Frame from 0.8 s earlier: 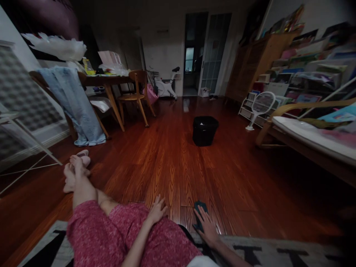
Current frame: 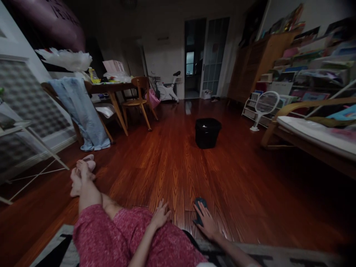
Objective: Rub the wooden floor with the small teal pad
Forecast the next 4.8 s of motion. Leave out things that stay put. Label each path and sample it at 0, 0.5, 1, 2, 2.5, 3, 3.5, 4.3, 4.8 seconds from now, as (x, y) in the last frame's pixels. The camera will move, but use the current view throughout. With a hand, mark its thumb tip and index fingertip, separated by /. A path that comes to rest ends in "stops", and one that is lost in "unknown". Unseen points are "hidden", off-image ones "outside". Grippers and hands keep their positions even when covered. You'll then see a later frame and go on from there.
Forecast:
small teal pad: (200, 208) (199, 196) (199, 210) (223, 205) (235, 202) (183, 209) (235, 200) (177, 210) (244, 207)
right hand: (195, 221)/(194, 205) (193, 204)/(193, 193) (194, 223)/(193, 207) unknown

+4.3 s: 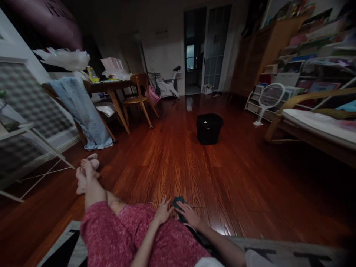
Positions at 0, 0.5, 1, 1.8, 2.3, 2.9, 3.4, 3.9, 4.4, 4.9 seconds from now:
small teal pad: (180, 206) (247, 202) (193, 192) (234, 198) (185, 196) (185, 200) (184, 193) (186, 185) (201, 189) (160, 187)
left hand: (173, 207)/(170, 199) (174, 208)/(171, 199) (173, 208)/(170, 199) (173, 208)/(171, 199) (174, 208)/(171, 199) (181, 214)/(178, 199) (190, 206)/(188, 193) (204, 197)/(201, 191) (206, 200)/(205, 191) (171, 189)/(165, 184)
right hand: (178, 222)/(174, 207) (237, 203)/(240, 194) (187, 200)/(188, 189) (226, 200)/(231, 192) (178, 206)/(179, 192) (231, 196)/(230, 188) (235, 200)/(237, 191) (235, 202)/(238, 193) (237, 201)/(239, 193) (236, 199)/(239, 190)

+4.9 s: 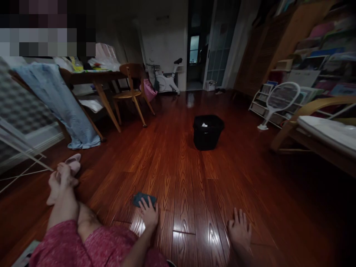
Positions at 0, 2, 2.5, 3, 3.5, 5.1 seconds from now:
small teal pad: (144, 200) hidden hidden hidden (161, 195) (130, 197)

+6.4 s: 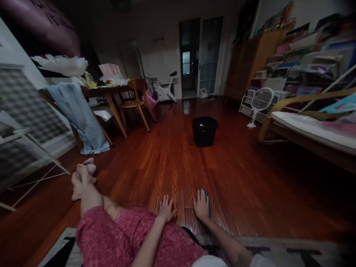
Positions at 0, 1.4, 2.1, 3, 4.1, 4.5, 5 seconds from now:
small teal pad: (205, 203) (235, 209) (208, 202) (194, 195) (211, 193) (238, 215) (181, 206)
right hand: (195, 200)/(197, 190) (223, 204)/(227, 196) (207, 210)/(201, 198) (191, 201)/(187, 192) (208, 197)/(204, 189) (226, 210)/(230, 199) (181, 215)/(174, 205)

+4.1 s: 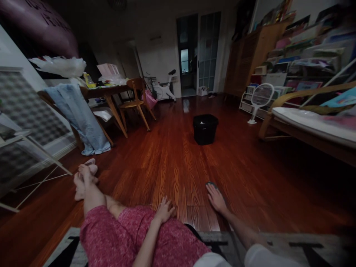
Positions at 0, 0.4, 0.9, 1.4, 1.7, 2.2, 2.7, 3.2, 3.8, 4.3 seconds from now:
small teal pad: (212, 191) (241, 212) (183, 205) (257, 212) (215, 206) (204, 197) (224, 212) (191, 190) (226, 196) (195, 202)
right hand: (210, 195)/(206, 186) (228, 207)/(232, 196) (183, 213)/(176, 203) (244, 205)/(248, 197) (205, 206)/(205, 196) (204, 204)/(197, 195) (213, 212)/(214, 201) (186, 194)/(182, 185) (218, 194)/(217, 186) (188, 207)/(185, 196)

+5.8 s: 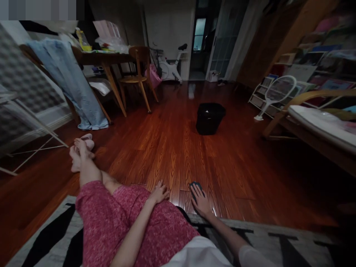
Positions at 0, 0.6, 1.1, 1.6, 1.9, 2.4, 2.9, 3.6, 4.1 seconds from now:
small teal pad: (197, 192) (191, 185) (191, 176) (196, 192) (203, 182) (196, 189) (193, 172) (195, 177) (199, 192)
right hand: (192, 196)/(190, 185) (186, 188)/(185, 179) (187, 180)/(186, 172) (193, 199)/(189, 189) (198, 185)/(197, 176) (191, 194)/(190, 184) (188, 175)/(188, 168) (191, 180)/(190, 172) (197, 200)/(193, 190)

